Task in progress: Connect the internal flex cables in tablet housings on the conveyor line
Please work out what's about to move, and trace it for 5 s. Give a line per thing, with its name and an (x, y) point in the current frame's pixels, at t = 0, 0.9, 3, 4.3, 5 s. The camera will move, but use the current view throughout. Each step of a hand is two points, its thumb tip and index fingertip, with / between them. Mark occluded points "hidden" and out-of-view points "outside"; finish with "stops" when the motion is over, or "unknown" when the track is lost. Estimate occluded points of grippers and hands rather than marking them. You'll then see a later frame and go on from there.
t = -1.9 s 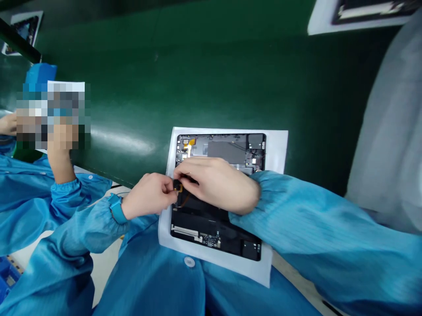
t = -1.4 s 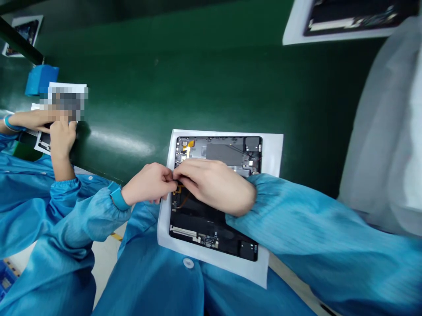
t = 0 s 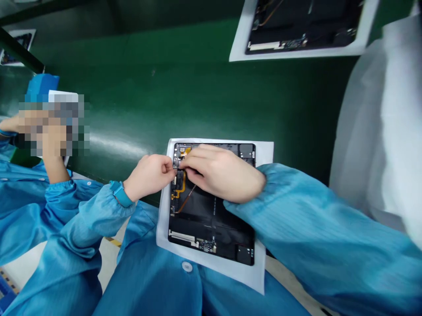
black tablet housing: (303, 19) (303, 19) hidden (197, 202) (199, 197)
left hand: (170, 172)/(168, 179) (177, 163)/(179, 170) (137, 153)/(145, 148) (157, 188)/(157, 191) (161, 171)/(161, 173)
right hand: (185, 167)/(181, 172) (195, 169)/(191, 174) unknown

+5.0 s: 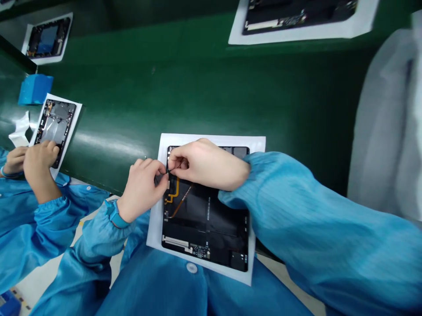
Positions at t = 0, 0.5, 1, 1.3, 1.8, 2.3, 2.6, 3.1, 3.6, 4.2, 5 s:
left hand: (164, 176)/(164, 177) (165, 176)/(162, 177) (168, 171)/(165, 173) (176, 167)/(173, 173) (183, 169)/(182, 175) (191, 166)/(186, 171) (159, 183)/(160, 182) (159, 198)/(156, 185) (167, 205)/(159, 215) (164, 204)/(160, 211) (164, 193)/(161, 202)
right hand: (180, 170)/(174, 173) (176, 168)/(167, 173) (195, 182)/(191, 186) (198, 180)/(193, 181) (202, 179)/(197, 181) (204, 178)/(200, 183) (189, 187)/(183, 187) (175, 198)/(172, 204) (176, 196)/(169, 200) (175, 186)/(168, 191) (175, 182)/(169, 186)

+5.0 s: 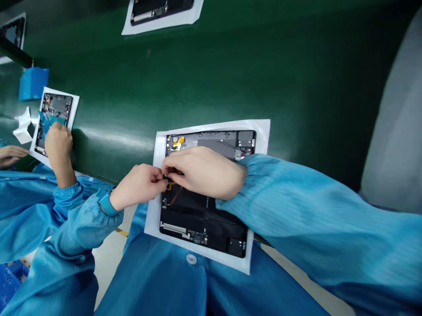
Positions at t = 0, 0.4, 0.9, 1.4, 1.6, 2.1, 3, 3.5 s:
black tablet housing: (207, 193) (207, 193) (207, 193) (207, 193) (207, 193) (207, 193) (207, 193) (196, 199)
left hand: (161, 183)/(158, 192) (163, 176)/(157, 188) (165, 175)/(156, 184) (165, 167)/(158, 178) (166, 165)/(157, 177) (164, 158)/(165, 164) (174, 160)/(168, 163) (160, 214)/(157, 222)
right hand: (171, 172)/(166, 176) (173, 163)/(165, 166) (173, 159)/(167, 162) (176, 157)/(167, 161) (176, 157)/(168, 161) (186, 163)/(182, 167) (194, 161)/(195, 170) (191, 139)/(181, 142)

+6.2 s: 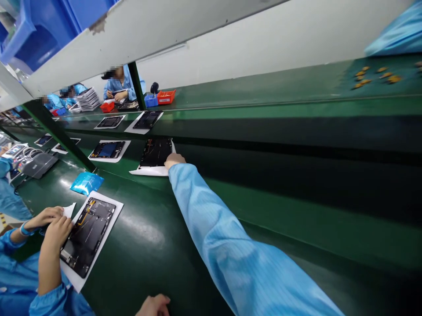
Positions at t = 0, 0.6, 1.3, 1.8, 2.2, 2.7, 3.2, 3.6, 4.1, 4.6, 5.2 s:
black tablet housing: hidden (162, 157) outside outside outside outside stops
white foam sheet: hidden (148, 179) outside hidden outside stops
left hand: (75, 227)/(74, 232) (174, 314)/(170, 298) outside/(212, 315) outside/(214, 311) outside outside outside outside outside outside outside

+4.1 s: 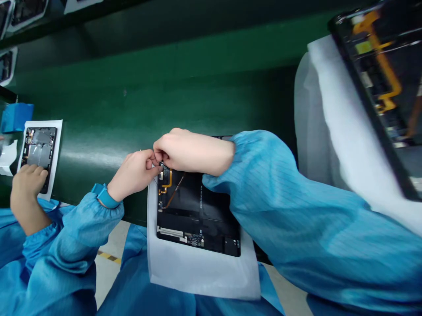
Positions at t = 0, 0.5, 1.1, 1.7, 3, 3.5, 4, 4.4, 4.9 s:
black tablet housing: (199, 195) (199, 195) (199, 195) (199, 195) (199, 195) (196, 193) (193, 187) (191, 200) (189, 204)
white foam sheet: (203, 270) (203, 270) (203, 270) (203, 270) (203, 270) (203, 270) (189, 259) (189, 264) (195, 266)
left hand: (157, 169)/(153, 171) (158, 167)/(156, 170) (155, 166)/(153, 171) (159, 160)/(160, 164) (178, 158)/(174, 156) (157, 163)/(157, 161) (144, 149)/(147, 148) (145, 144)/(148, 145) (151, 171)/(145, 170)
right hand: (168, 158)/(160, 164) (170, 157)/(163, 163) (166, 157)/(159, 161) (191, 171)/(186, 175) (205, 161)/(198, 156) (224, 143)/(230, 141) (229, 131)/(227, 141) (200, 142)/(202, 149) (202, 144)/(200, 139)

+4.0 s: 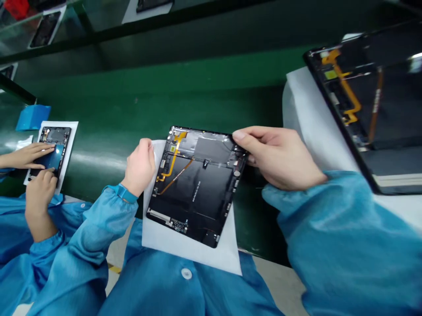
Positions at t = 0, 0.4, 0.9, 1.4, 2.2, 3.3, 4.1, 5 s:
black tablet housing: (196, 184) (194, 196) (192, 200) stops
white foam sheet: (191, 249) (191, 253) (196, 258) stops
left hand: (152, 149)/(154, 148) (153, 145)/(155, 145) (157, 169)/(152, 169) (162, 165)/(159, 167) (155, 165)/(154, 161) (166, 171)/(164, 172) (156, 204)/(150, 211) (159, 205)/(150, 215)
right hand: (230, 134)/(227, 144) (204, 143)/(206, 150) (206, 145)/(204, 142) (174, 161)/(169, 159) (171, 163)/(167, 161) (163, 195)/(160, 196) stops

